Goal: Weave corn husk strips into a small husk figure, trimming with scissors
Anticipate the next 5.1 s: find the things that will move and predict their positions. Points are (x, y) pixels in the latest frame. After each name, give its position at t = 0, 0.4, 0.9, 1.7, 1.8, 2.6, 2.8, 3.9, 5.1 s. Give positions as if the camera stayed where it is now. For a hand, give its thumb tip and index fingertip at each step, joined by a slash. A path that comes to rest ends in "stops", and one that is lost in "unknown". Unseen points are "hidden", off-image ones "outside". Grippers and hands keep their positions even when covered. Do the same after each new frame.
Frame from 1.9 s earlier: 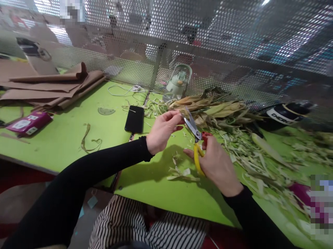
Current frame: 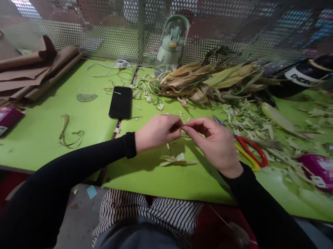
small trimmed husk piece: (182, 129) (191, 132) (191, 127) (189, 131) (191, 130) (193, 134) (195, 135) (201, 134) (200, 135)
left hand: (178, 130)/(179, 132) (188, 132)/(190, 132) (191, 129)/(190, 129) (190, 131)/(189, 132) (193, 131)/(190, 130) (197, 140)/(189, 135) (202, 146)/(189, 141) (208, 138)/(194, 137) (207, 138)/(196, 138)
right hand: (183, 128)/(184, 127) (190, 133)/(191, 131) (191, 131)/(191, 128) (192, 135)/(188, 130) (193, 134)/(190, 129) (197, 134)/(198, 132) (200, 134)/(201, 132) (195, 141)/(200, 143) (200, 140)/(208, 141)

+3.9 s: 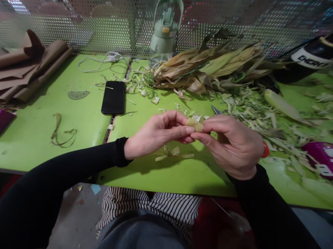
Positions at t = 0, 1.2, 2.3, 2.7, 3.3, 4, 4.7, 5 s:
woven corn husk figure: (171, 154) (171, 154) (171, 154) (171, 154) (171, 154) (171, 154) (195, 124) (194, 106)
small trimmed husk piece: (195, 125) (194, 126) (193, 131) (197, 130) (195, 130) (200, 136) (235, 121) (226, 102)
left hand: (201, 129)/(188, 128) (201, 129)/(190, 130) (200, 129)/(188, 128) (201, 135)/(189, 132) (195, 131)/(187, 127) (168, 135)/(177, 133) (197, 132)/(196, 120) (200, 116)/(195, 106)
right hand: (190, 133)/(194, 134) (195, 132)/(202, 132) (194, 132)/(206, 134) (195, 132)/(208, 129) (192, 135)/(201, 133) (200, 139)/(203, 140) (253, 125)/(245, 118) (238, 101)/(236, 99)

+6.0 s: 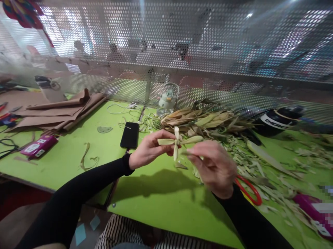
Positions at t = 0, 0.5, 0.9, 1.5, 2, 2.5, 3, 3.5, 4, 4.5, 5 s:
woven corn husk figure: (177, 142) (177, 144) (178, 146) (180, 154) (179, 152) (178, 154) (180, 159) (176, 159) (175, 165) (180, 164) (178, 162)
small trimmed husk piece: (185, 153) (180, 145) (176, 148) (181, 155) hidden hidden hidden hidden hidden hidden hidden
left hand: (178, 146)/(175, 141) (178, 149)/(175, 143) (179, 154)/(176, 146) (186, 160)/(176, 153) (184, 156)/(171, 156) (183, 156)/(175, 148) (181, 158)/(178, 154) (188, 162)/(173, 153) (179, 161)/(172, 153) (179, 151)/(175, 154) (180, 159)/(177, 155)
right hand: (186, 155)/(185, 154) (182, 146)/(182, 145) (179, 150)/(179, 150) (187, 158)/(180, 160) (178, 157)/(178, 145) (179, 148)/(180, 152) (180, 149)/(182, 154) (179, 150)/(180, 154) (177, 155)/(172, 154) (181, 158)/(175, 160) (181, 156)/(175, 158)

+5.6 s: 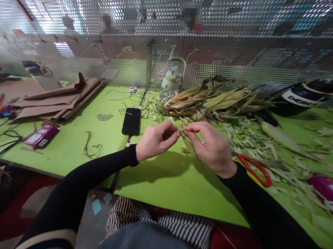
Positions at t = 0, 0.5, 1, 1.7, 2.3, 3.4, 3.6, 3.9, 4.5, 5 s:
woven corn husk figure: (181, 133) (181, 147) (178, 142) (180, 141) (178, 143) (175, 140) (174, 140) (175, 139) (175, 138) (172, 140)
left hand: (182, 136)/(173, 135) (188, 140)/(177, 140) (187, 141)/(177, 139) (184, 142)/(177, 131) (183, 135)/(175, 137) (183, 136)/(172, 134) (180, 136)/(171, 134) (177, 136)/(174, 133) (179, 138)/(174, 124) (177, 138)/(175, 132)
right hand: (186, 131)/(181, 132) (185, 140)/(182, 141) (183, 139)/(183, 140) (183, 137)/(181, 139) (181, 137)/(176, 137) (179, 135)/(179, 138) (179, 135)/(179, 137) (180, 135)/(180, 137) (180, 133)/(179, 135) (179, 135)/(178, 137)

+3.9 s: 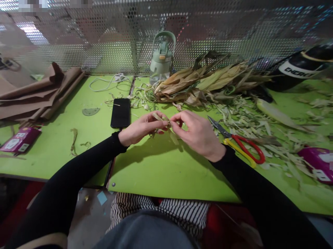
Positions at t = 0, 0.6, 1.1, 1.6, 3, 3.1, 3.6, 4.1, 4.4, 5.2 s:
woven corn husk figure: (168, 127) (168, 125) (164, 128) (164, 129) (158, 145) (157, 144) (155, 142) (155, 141) (156, 142) (154, 139)
left hand: (169, 123)/(166, 120) (172, 125)/(165, 110) (170, 126)/(168, 119) (170, 129)/(165, 126) (163, 144)/(161, 142) (162, 143)/(160, 142) (159, 142)/(157, 139) stops
right hand: (173, 122)/(173, 125) (172, 120)/(172, 122) (172, 122)/(171, 125) (169, 127)/(170, 127) (235, 130)/(235, 131) (234, 130)/(234, 130) (224, 105)/(229, 112) (218, 106)/(218, 96) (201, 111)/(203, 115) (155, 105)/(157, 107)

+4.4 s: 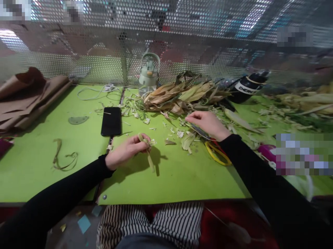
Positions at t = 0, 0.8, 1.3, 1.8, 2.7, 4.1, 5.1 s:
woven corn husk figure: (147, 147) (146, 144) (150, 140) (171, 132) (164, 136) (171, 140) (173, 150)
thin corn husk strip: hidden (143, 113) (188, 112) (192, 123) (172, 133) (176, 141) (179, 144)
left hand: (150, 145)/(149, 144) (150, 146)/(148, 143) (152, 136)/(151, 135) (173, 127)/(173, 126) (167, 132)/(166, 131) (174, 137)/(171, 133) (176, 151)/(174, 146)
right hand: (184, 117)/(186, 121) (144, 113)/(146, 115) (189, 106)/(194, 107) (198, 120)/(195, 121) (176, 133)/(175, 137) (177, 140)/(177, 146) (181, 140)/(185, 148)

